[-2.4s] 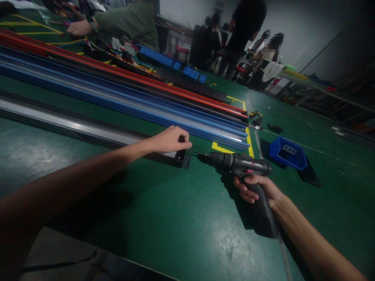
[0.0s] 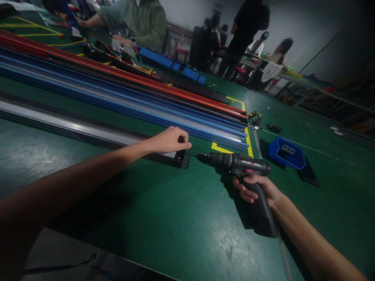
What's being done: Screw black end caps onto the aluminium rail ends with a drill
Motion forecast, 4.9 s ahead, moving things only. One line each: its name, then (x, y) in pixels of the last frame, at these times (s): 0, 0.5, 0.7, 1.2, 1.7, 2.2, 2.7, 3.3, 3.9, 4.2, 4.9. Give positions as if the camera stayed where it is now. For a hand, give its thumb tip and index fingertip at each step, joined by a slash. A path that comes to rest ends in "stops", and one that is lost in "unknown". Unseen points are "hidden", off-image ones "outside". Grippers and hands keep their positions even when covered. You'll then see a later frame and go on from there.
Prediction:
black cordless drill: (247, 170) (248, 170) (247, 170) (247, 170) (248, 169) (247, 169) (248, 170) (252, 173) (252, 179) stops
long black and silver aluminium rail: (91, 131) (90, 131) (89, 131) (90, 131) (94, 132) (88, 131) (77, 132) (79, 134) (92, 137) (89, 137) (84, 135)
left hand: (191, 146)/(184, 148) (191, 146)/(184, 148) (191, 146)/(184, 148) (191, 146)/(184, 148) (191, 146)/(184, 148) (192, 145)/(184, 147) (179, 173)/(190, 158) (180, 170)/(183, 162) (176, 171)/(183, 166) stops
right hand: (245, 180)/(237, 182) (245, 180)/(238, 183) (245, 180)/(238, 183) (245, 180)/(236, 182) (245, 181)/(238, 183) (245, 181)/(237, 182) (245, 180)/(235, 181) (250, 187)/(236, 184) (251, 194)/(235, 190) (248, 191)/(238, 194) (247, 190)/(240, 195)

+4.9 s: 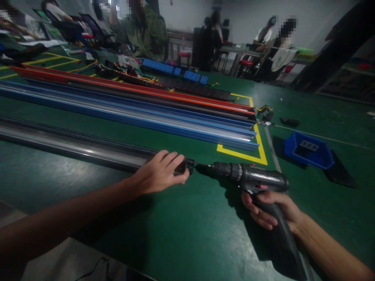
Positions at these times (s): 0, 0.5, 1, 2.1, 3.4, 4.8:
black cordless drill: (261, 184) (261, 184) (263, 185) (310, 217) (294, 222) (306, 222)
long black and silver aluminium rail: (91, 151) (88, 151) (80, 148) (72, 139) (102, 143) (94, 144)
left hand: (181, 178)/(187, 172) (182, 178)/(188, 170) (184, 178)/(188, 168) (185, 174)/(189, 162) (235, 181)/(233, 167) (165, 178)/(174, 147)
right hand: (258, 197)/(250, 203) (258, 196)/(247, 201) (261, 198)/(243, 196) (295, 236)/(300, 233) (313, 243)/(292, 211) (273, 210)/(289, 186)

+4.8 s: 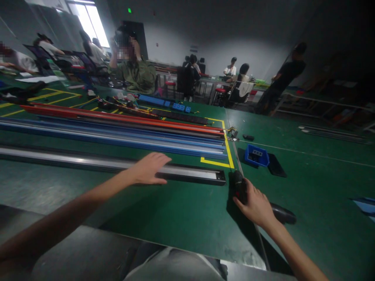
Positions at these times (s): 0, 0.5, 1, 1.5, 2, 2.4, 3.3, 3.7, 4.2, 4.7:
black cordless drill: (251, 197) (250, 196) (259, 195) (261, 200) stops
long black and silver aluminium rail: (108, 165) (111, 165) (118, 169) (112, 173) (109, 177) (109, 177) (117, 177) (126, 179) stops
left hand: (167, 182)/(171, 161) (129, 170)/(128, 158) (132, 174)/(131, 163) (134, 179)/(133, 167) (133, 183)/(132, 170) (133, 184)/(132, 169) (130, 184)/(132, 169) (131, 148)/(131, 139) (130, 149)/(131, 140) (129, 151)/(129, 142)
right hand: (237, 195)/(244, 179) (240, 195)/(246, 179) (246, 183)/(251, 175) (228, 180)/(234, 186) (232, 181)/(235, 188) (231, 181)/(234, 188) (230, 183)/(233, 190) (223, 161)/(228, 152) (215, 161)/(216, 151) (216, 164)/(215, 153)

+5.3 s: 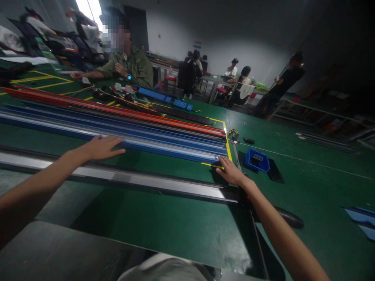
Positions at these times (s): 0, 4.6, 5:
long blue aluminium rail: (114, 142) (114, 156) (115, 157)
right hand: (216, 169)/(217, 157) (216, 191)/(222, 175) (217, 193)/(223, 176)

